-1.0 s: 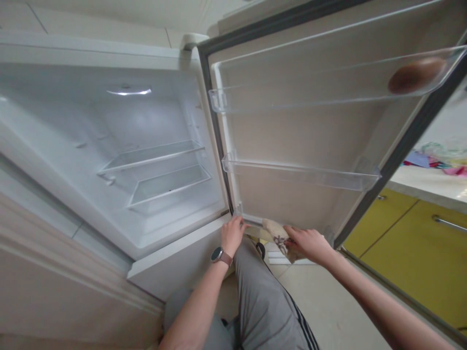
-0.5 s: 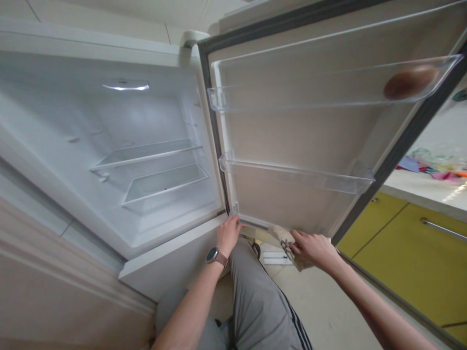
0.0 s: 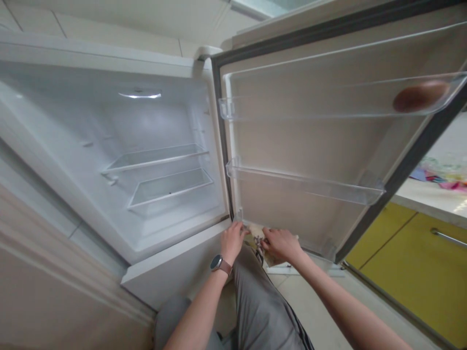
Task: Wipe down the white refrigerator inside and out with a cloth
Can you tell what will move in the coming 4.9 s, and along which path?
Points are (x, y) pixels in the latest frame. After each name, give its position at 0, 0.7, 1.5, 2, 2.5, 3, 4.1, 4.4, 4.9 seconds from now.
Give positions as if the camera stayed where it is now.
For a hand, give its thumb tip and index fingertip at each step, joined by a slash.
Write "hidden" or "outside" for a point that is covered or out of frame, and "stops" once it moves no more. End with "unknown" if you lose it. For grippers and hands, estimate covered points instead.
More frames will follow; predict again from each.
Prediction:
beige cleaning cloth: (260, 243) (290, 253) (288, 251) (268, 242) (259, 245) (286, 248) (254, 236) (268, 238) (287, 233)
white refrigerator door: (314, 144) (308, 148) (308, 148) (309, 150) (306, 153) (306, 148) (302, 148) (302, 149) (301, 145)
right hand: (263, 241)/(267, 238) (295, 253)/(296, 250) (292, 251)/(294, 248) (271, 244)/(273, 240) (262, 244)/(265, 241) (292, 252)/(293, 246) (260, 241)/(260, 235) (275, 238)/(272, 233) (295, 236)/(292, 230)

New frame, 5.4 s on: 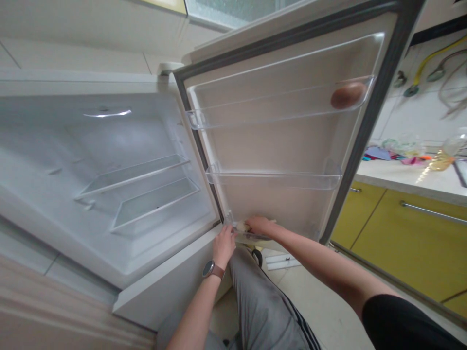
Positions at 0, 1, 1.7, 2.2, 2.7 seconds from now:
beige cleaning cloth: (248, 230) (285, 237) (271, 237) (286, 220) (348, 242)
right hand: (250, 231)/(247, 228) (291, 235)/(279, 233) (271, 234)/(266, 233) (298, 228)/(290, 218) (354, 242)/(354, 236)

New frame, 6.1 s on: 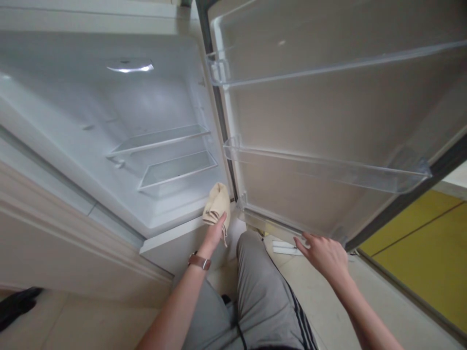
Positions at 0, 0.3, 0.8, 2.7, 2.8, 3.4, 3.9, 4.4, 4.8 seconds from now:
beige cleaning cloth: (218, 222) (228, 211) (256, 242) (243, 207) (245, 209) (253, 218) stops
white refrigerator door: (321, 117) (320, 119) (322, 124) (321, 130) (322, 129) (319, 131) stops
right hand: (296, 238)/(306, 243) (294, 240)/(304, 246) (294, 240)/(304, 243) (290, 250)/(292, 247) stops

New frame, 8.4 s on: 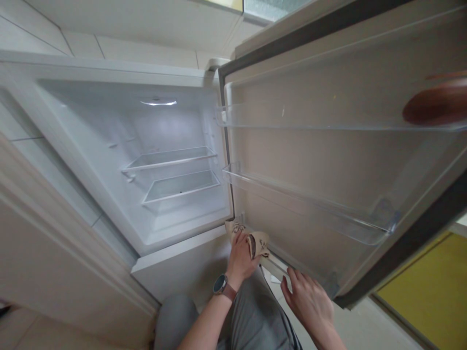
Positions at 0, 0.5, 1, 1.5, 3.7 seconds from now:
beige cleaning cloth: (251, 240) (251, 241) (252, 241) (252, 240) (234, 228)
left hand: (259, 254)/(261, 242) (260, 253)/(262, 242) (260, 253)/(262, 243) (260, 253)/(262, 243) (225, 223)/(230, 221)

